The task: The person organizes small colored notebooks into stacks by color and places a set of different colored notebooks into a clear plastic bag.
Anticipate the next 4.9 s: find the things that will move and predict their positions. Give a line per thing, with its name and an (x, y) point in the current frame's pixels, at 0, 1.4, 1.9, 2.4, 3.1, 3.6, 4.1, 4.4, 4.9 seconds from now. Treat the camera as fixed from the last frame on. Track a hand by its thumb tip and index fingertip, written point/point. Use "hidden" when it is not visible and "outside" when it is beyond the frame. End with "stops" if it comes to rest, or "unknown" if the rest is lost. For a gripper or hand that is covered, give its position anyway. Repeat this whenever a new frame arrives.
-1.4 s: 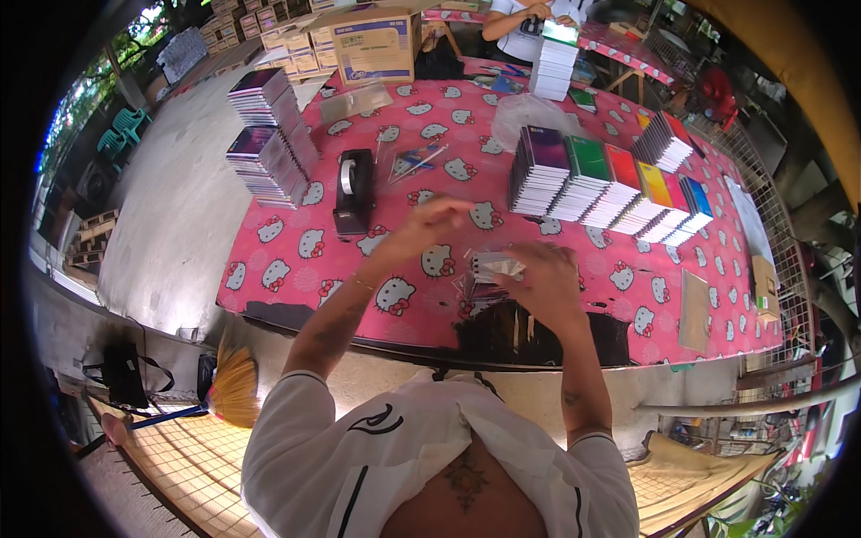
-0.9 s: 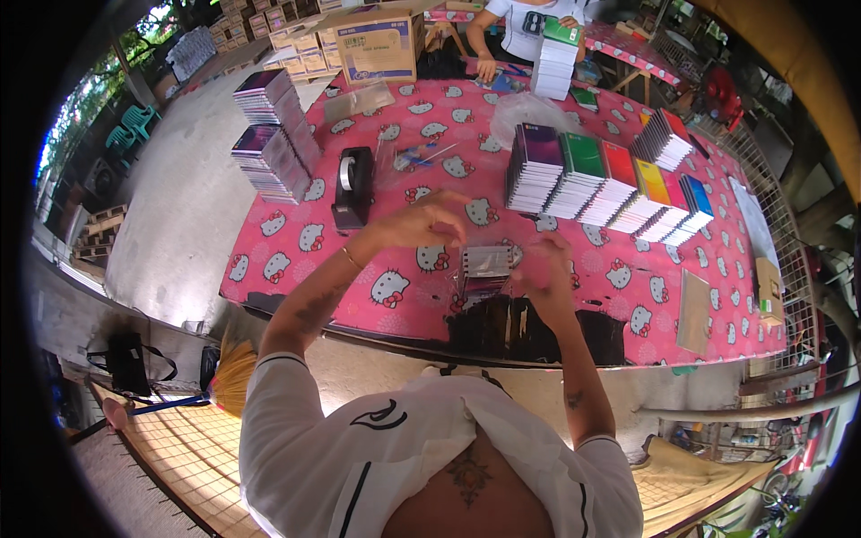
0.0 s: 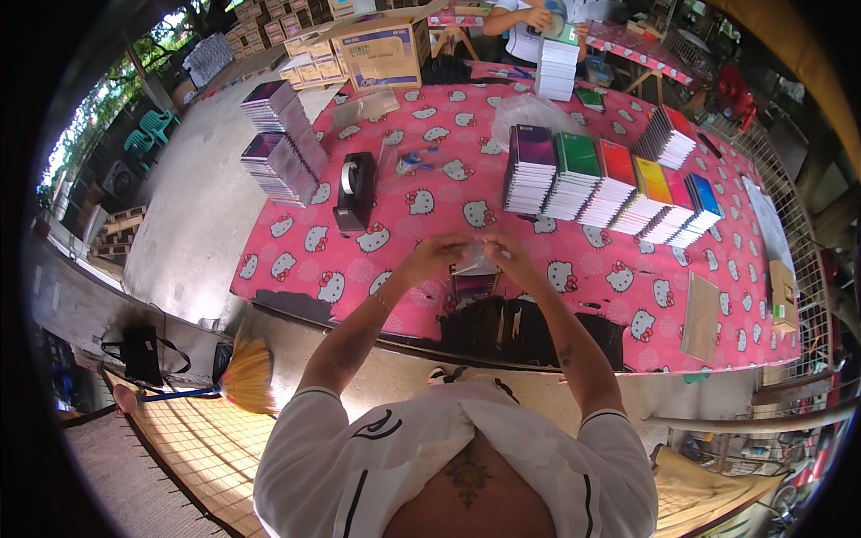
plastic-wrapped notebook pack with purple cover: (472, 266) (480, 272) (479, 272) (489, 275) (474, 276) (466, 276) (473, 277) (473, 270) (477, 279)
left hand: (466, 259)/(472, 236) (343, 215)/(345, 213) (475, 249)/(472, 238) (492, 261)/(488, 225) (466, 268)/(467, 250) (347, 205)/(350, 206) (390, 233)/(394, 226) (453, 261)/(463, 250) (484, 266)/(492, 263)
right hand: (483, 257)/(483, 234) (494, 259)/(495, 249) (494, 259)/(497, 248) (505, 290)/(498, 287) (485, 279)/(489, 258) (460, 278)/(466, 265) (457, 279)/(463, 262) (456, 280)/(462, 258) (475, 302)/(477, 276)

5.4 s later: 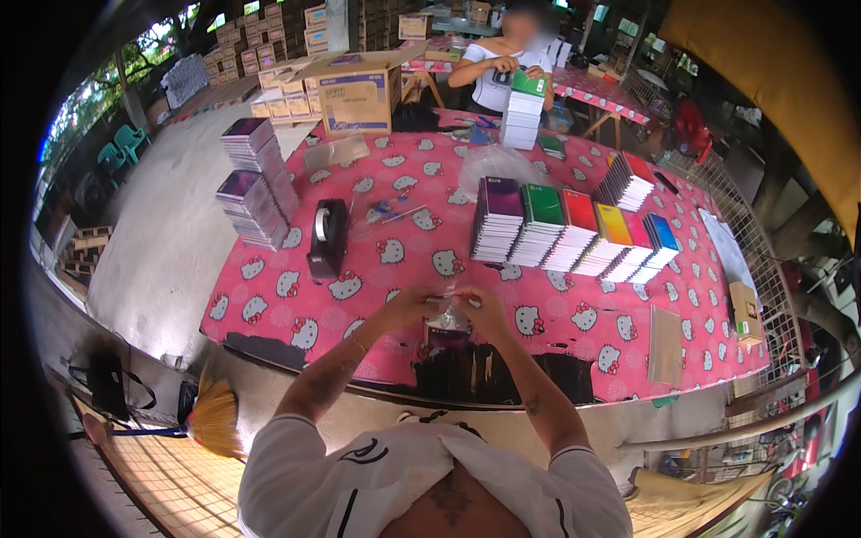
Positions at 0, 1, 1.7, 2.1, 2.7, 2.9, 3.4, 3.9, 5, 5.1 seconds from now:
plastic-wrapped notebook pack with purple cover: (449, 321) (448, 324) (444, 325) (454, 324) (420, 310) (248, 183) (243, 173) stops
clear plastic wrapping sheet: (387, 218) (387, 218) (387, 218) (387, 218) (387, 218) (387, 218) (394, 222) (403, 275) (449, 320) (458, 318)
small blue-handled cutter: (386, 211) (386, 211) (386, 211) (386, 211) (386, 211) (386, 211) (386, 211) (418, 249) (404, 276) (403, 274)
left hand: (442, 307)/(446, 288) (449, 311)/(449, 298) (304, 271)/(302, 271) (458, 310)/(448, 300) (399, 322)/(387, 284) (245, 184)/(228, 196) (353, 217)/(345, 198) (412, 255)/(418, 245) (388, 294)/(384, 282) (385, 291)/(381, 278)
right hand: (455, 305)/(458, 290) (459, 321)/(462, 301) (459, 318)/(464, 301) (465, 319)/(471, 298) (463, 315)/(462, 292) (441, 322)/(442, 314) (392, 286)/(401, 259) (384, 365)/(390, 339) (428, 387)/(429, 360) (439, 383)/(439, 359)

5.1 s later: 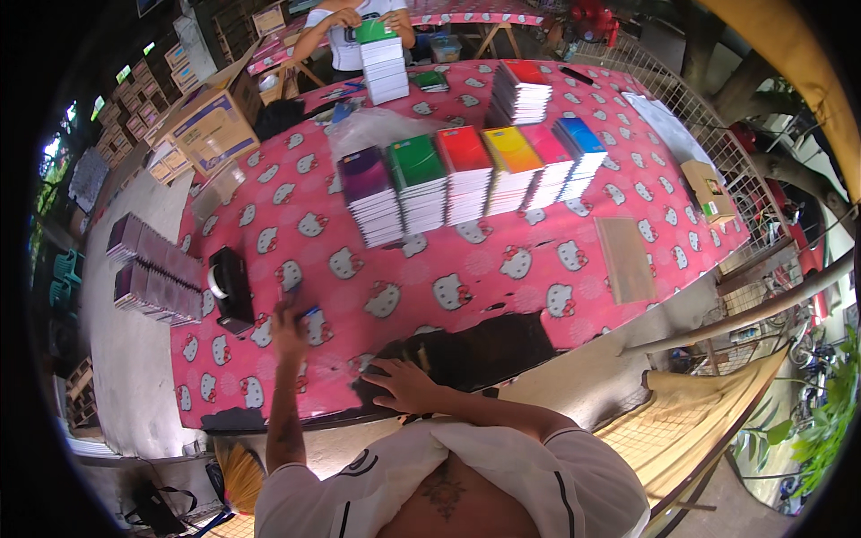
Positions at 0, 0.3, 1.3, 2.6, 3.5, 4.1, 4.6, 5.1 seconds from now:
clear plastic wrapping sheet: (336, 355) (333, 330) stops
blue spiral notebook: (580, 136) (595, 137) (565, 267) (565, 267) hidden hidden hidden hidden
red spiral notebook: (463, 149) (463, 149) (483, 184) (593, 269) stops
green spiral notebook: (416, 160) (416, 160) (414, 170) (522, 331) stops
pink spiral notebook: hidden hidden (553, 145) (553, 145) (520, 291) stops
purple spiral notebook: (365, 172) (365, 172) (365, 172) (365, 172) (365, 172) (332, 166) (478, 241) (516, 287)
left hand: (301, 318)/(292, 307) (463, 216)/(461, 186) (419, 198)/(417, 171) (549, 194)/(550, 169) (482, 257)/(476, 233) (323, 176)/(310, 181) (452, 212)/(457, 204) (515, 254)/(517, 249)
right hand: (383, 393)/(373, 368) (580, 176)/(583, 147) (489, 229)/(470, 210) (588, 163)/(582, 142) (536, 277)/(542, 256) (541, 263)/(545, 245) (532, 257)/(531, 247) (587, 172)/(586, 158)

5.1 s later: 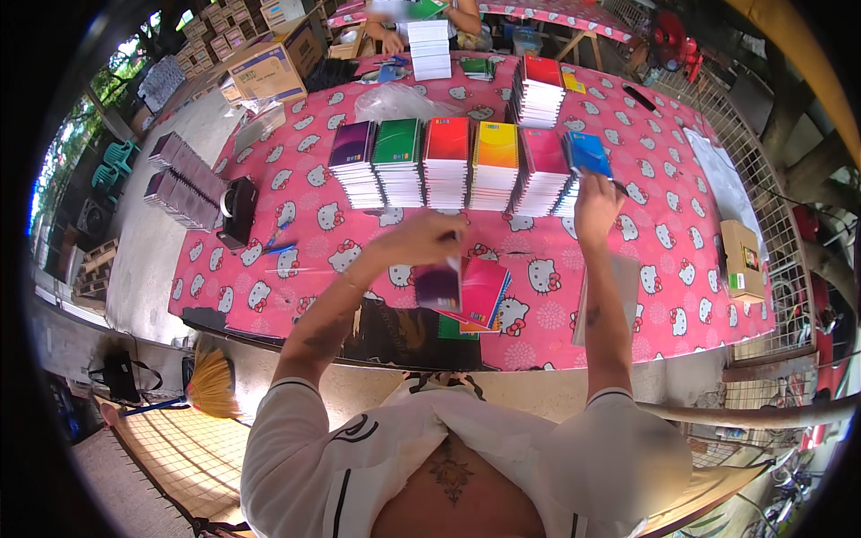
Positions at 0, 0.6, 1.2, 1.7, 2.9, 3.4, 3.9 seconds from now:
clear plastic wrapping sheet: (299, 269) (299, 269) (299, 269) (299, 269) (299, 269) (333, 265) (326, 246)
stack of mixed-color notebooks: hidden hidden hidden (427, 306) (437, 308) (300, 268) (312, 266)
green spiral notebook: (451, 330) (451, 330) (427, 358) hidden hidden hidden hidden
purple spiral notebook: (437, 280) (465, 293) (402, 320) hidden hidden hidden hidden
blue spiral notebook: (588, 156) (499, 299) (452, 307) hidden hidden hidden hidden
left hand: (454, 248)/(460, 244) (461, 278)/(452, 254) (407, 332)/(415, 308) (419, 331)/(417, 269) (432, 331)/(434, 278) (287, 259)/(294, 265) (289, 247)/(288, 259)
right hand: (584, 189)/(588, 173) (507, 290)/(507, 287) (455, 308)/(448, 299) (416, 329)/(462, 284) (417, 323)/(439, 287) (345, 291)/(346, 255) (337, 266)/(349, 258)

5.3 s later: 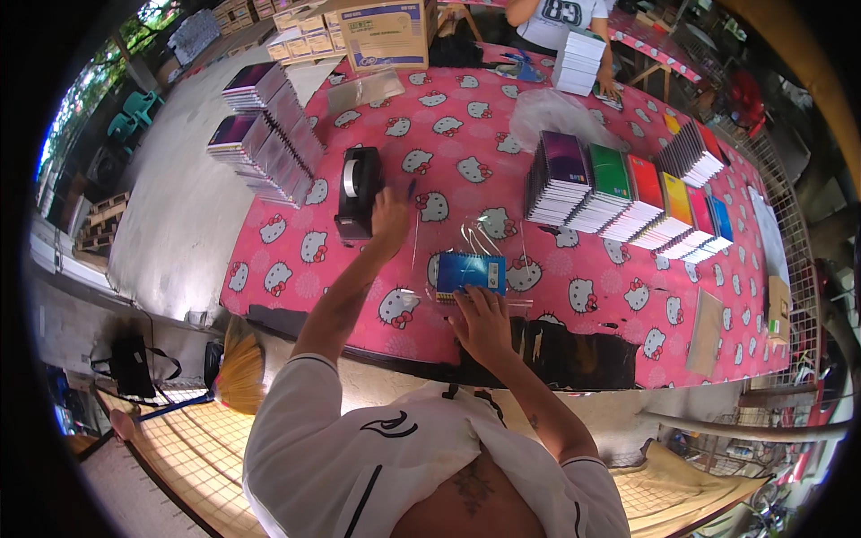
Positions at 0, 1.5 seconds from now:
left hand: (408, 215)/(409, 201) (455, 287)/(462, 277)

